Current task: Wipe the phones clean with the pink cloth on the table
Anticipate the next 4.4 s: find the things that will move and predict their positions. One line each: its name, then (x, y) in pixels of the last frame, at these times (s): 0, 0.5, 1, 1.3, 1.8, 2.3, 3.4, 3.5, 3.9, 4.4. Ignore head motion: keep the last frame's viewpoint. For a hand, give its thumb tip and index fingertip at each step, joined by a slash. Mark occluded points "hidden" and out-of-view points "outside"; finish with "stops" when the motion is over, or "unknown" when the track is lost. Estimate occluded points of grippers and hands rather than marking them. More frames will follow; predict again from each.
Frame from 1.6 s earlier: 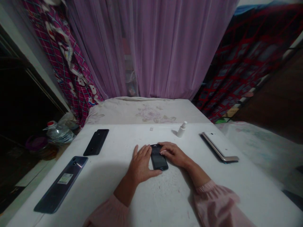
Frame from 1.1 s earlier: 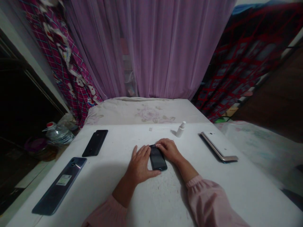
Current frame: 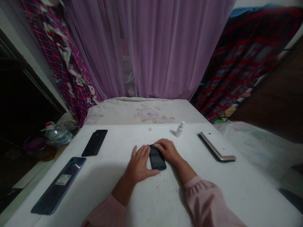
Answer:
small pink cloth: (156, 146) (157, 151) (155, 147) (158, 154) (156, 147) (161, 153) (161, 155) (160, 151) (158, 146) (162, 155)
right hand: (156, 145)/(155, 146) (155, 151)/(155, 151) (154, 147)/(153, 147) (156, 154)/(155, 154) (156, 146)/(154, 146) (160, 153)/(159, 154) (160, 154)/(160, 155) (159, 151)/(159, 152) (157, 146)/(156, 147) (160, 154)/(160, 156)

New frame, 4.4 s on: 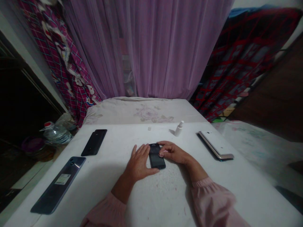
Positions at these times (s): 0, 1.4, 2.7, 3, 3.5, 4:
small black smartphone: (157, 156) (156, 157) (157, 156) (158, 158) (166, 166) (167, 169)
small pink cloth: (161, 154) (156, 145) (160, 142) (165, 147) (177, 156) (179, 157)
left hand: (158, 171)/(151, 147) (158, 172)/(151, 147) (159, 175)/(151, 147) (157, 172)/(151, 150) (160, 173)/(160, 152) (160, 181)/(154, 163)
right hand: (160, 153)/(159, 155) (156, 144)/(155, 146) (161, 141)/(161, 143) (166, 146)/(165, 148) (177, 155)/(176, 157) (180, 158)/(177, 156)

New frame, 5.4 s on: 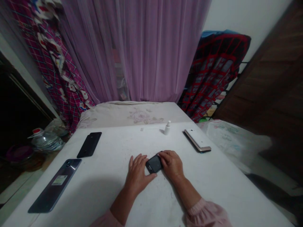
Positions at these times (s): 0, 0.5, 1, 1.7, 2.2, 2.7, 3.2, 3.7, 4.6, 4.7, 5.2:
small black smartphone: (156, 163) (156, 163) (155, 162) (155, 162) (155, 163) (155, 163) (156, 163) (156, 163) (154, 155) (154, 153) (153, 152)
small pink cloth: (159, 154) (157, 156) (157, 159) (156, 160) (160, 153) (159, 160) (162, 162) (159, 156) (155, 153) (155, 149) (157, 153)
left hand: (155, 174)/(150, 161) (153, 173)/(150, 161) (153, 173)/(150, 161) (153, 173)/(150, 162) (153, 173)/(150, 162) (153, 174)/(150, 162) (152, 173)/(150, 161) (150, 171)/(149, 157) (148, 162)/(146, 150) (149, 159)/(146, 148) (149, 158)/(147, 147)
right hand: (162, 156)/(158, 154) (160, 158)/(155, 155) (159, 158)/(156, 157) (158, 160)/(155, 159) (161, 154)/(159, 153) (159, 158)/(157, 159) (162, 160)/(161, 161) (159, 155)/(158, 156) (155, 152)/(153, 153) (155, 149)/(153, 150) (157, 153)/(156, 153)

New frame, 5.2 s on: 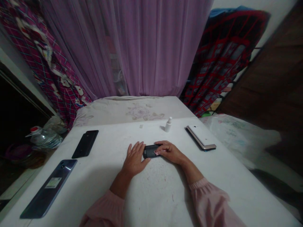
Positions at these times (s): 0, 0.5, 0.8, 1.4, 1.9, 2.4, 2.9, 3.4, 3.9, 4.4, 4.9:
right hand: (157, 152)/(155, 153) (157, 153)/(156, 154) (156, 148)/(154, 149) (157, 154)/(156, 154) (155, 148)/(154, 149) (153, 151)/(151, 151) (154, 155)/(152, 154) (152, 151)/(151, 151) (152, 149)/(150, 149) (155, 150)/(153, 151) (157, 151)/(156, 152)

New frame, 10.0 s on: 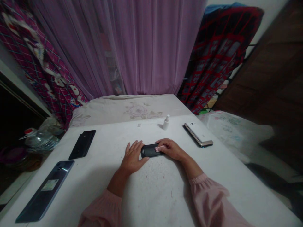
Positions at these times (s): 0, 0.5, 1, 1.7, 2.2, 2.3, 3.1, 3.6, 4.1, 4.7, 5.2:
right hand: (157, 149)/(158, 149) (157, 150)/(158, 150) (155, 144)/(155, 145) (154, 150)/(154, 150) (153, 149)/(153, 149) (153, 153)/(153, 152) (152, 150)/(152, 151) (151, 147)/(152, 148) (155, 154)/(156, 153) (156, 148)/(156, 149) (157, 149)/(157, 150)

